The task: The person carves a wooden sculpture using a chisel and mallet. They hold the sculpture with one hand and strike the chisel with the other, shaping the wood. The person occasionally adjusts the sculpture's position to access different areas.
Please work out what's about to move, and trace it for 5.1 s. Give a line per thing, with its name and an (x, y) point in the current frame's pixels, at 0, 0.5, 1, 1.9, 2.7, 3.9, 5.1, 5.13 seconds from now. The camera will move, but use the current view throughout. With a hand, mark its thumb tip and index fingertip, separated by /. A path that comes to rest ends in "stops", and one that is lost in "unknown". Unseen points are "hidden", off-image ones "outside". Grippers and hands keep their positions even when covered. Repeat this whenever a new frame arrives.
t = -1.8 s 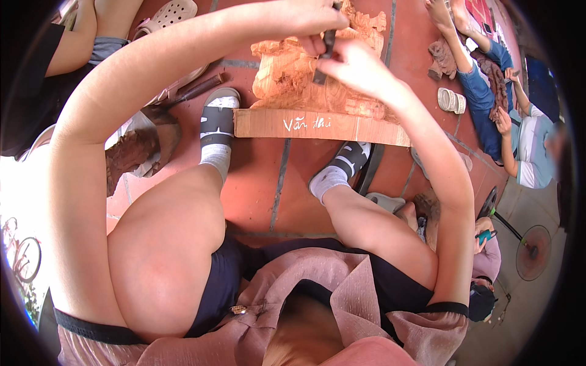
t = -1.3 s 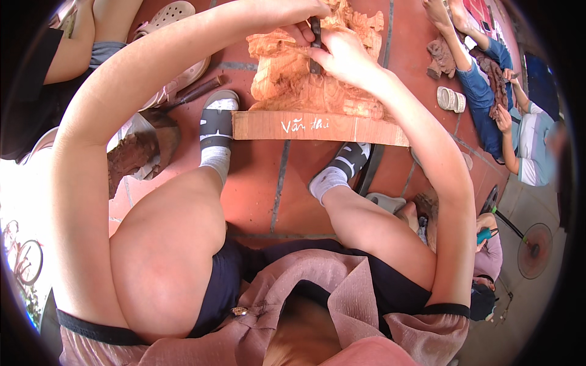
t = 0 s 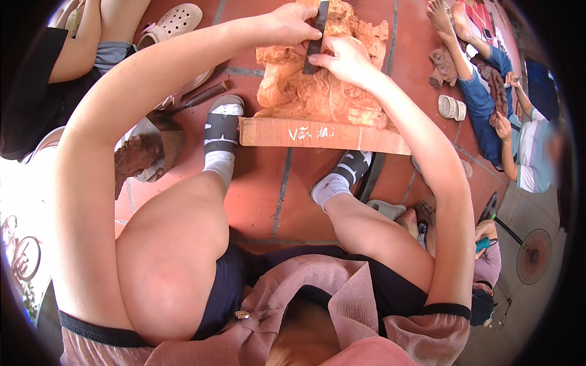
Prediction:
flat dark metal chisel blade: (317, 37) (318, 38) (319, 28) (301, 43) (296, 41) (310, 35) (328, 39) (329, 39)
left hand: (316, 35)/(323, 27) (318, 37)/(323, 30) (330, 16)/(335, 13) (308, 30)/(302, 36) (304, 28)/(297, 38) (317, 16)/(319, 21) (337, 35)/(330, 38) (339, 33)/(331, 35)
right hand: (310, 62)/(316, 59) (311, 60)/(319, 59) (314, 41)/(323, 38) (309, 67)/(318, 63) (304, 66)/(312, 60) (313, 59)/(324, 60) (315, 62)/(321, 57) (315, 60)/(321, 55)

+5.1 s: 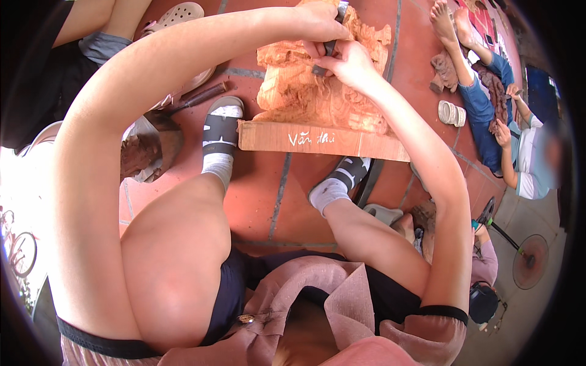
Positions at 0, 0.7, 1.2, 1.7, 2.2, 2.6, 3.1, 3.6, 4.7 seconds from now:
flat dark metal chisel blade: (331, 42) (299, 38) (296, 45) (296, 37) (299, 45) (295, 41) (294, 45) (294, 33) (296, 41)
left hand: (340, 36)/(333, 38) (304, 23)/(301, 29) (296, 33)/(300, 29) (296, 34)/(302, 30) (296, 39)/(302, 35) (295, 38)/(303, 34) (289, 40)/(298, 36) (287, 37)/(296, 35) (296, 41)/(304, 36)
right hand: (316, 63)/(322, 58) (299, 64)/(309, 60) (295, 67)/(302, 63) (299, 64)/(307, 60) (299, 68)/(306, 66) (296, 67)/(305, 65) (290, 71)/(298, 66) (295, 60)/(302, 59) (299, 68)/(300, 62)

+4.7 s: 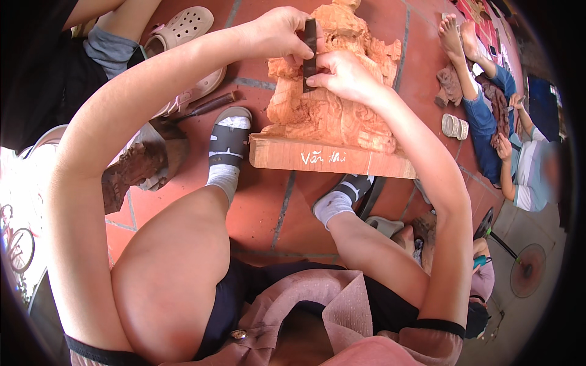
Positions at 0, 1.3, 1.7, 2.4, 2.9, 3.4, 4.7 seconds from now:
flat dark metal chisel blade: (309, 55) (296, 59) (295, 59) (303, 35) (303, 65) (281, 70) (282, 52)
left hand: (309, 56)/(318, 50) (292, 55)/(296, 50) (293, 54)/(297, 48) (304, 42)/(310, 35) (312, 73)/(313, 71) (288, 82)/(294, 83) (288, 67)/(296, 65)
right hand: (311, 83)/(311, 76) (302, 85)/(303, 75) (303, 84)/(307, 78) (313, 72)/(315, 63) (400, 147)/(398, 131) (396, 153)/(395, 137) (393, 154)/(394, 137)

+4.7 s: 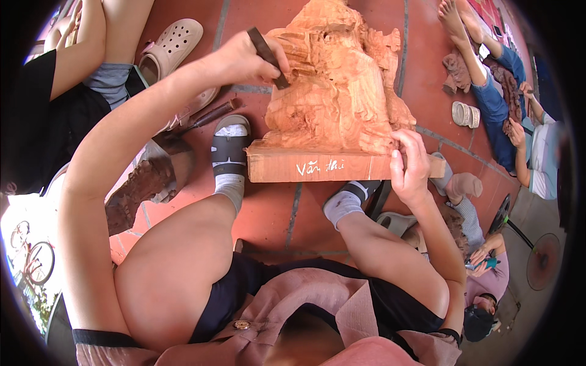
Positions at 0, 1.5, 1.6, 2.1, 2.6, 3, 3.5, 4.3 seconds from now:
flat dark metal chisel blade: (268, 58) (286, 60) (287, 59) (295, 52) (292, 32) (294, 49) (289, 42) (303, 33)
left hand: (276, 73)/(285, 69) (294, 78)/(298, 70) (292, 76)/(298, 69) (299, 68)/(304, 61) (301, 57)/(303, 50) (299, 63)/(301, 55) (298, 61)/(301, 53) (307, 55)/(307, 49)

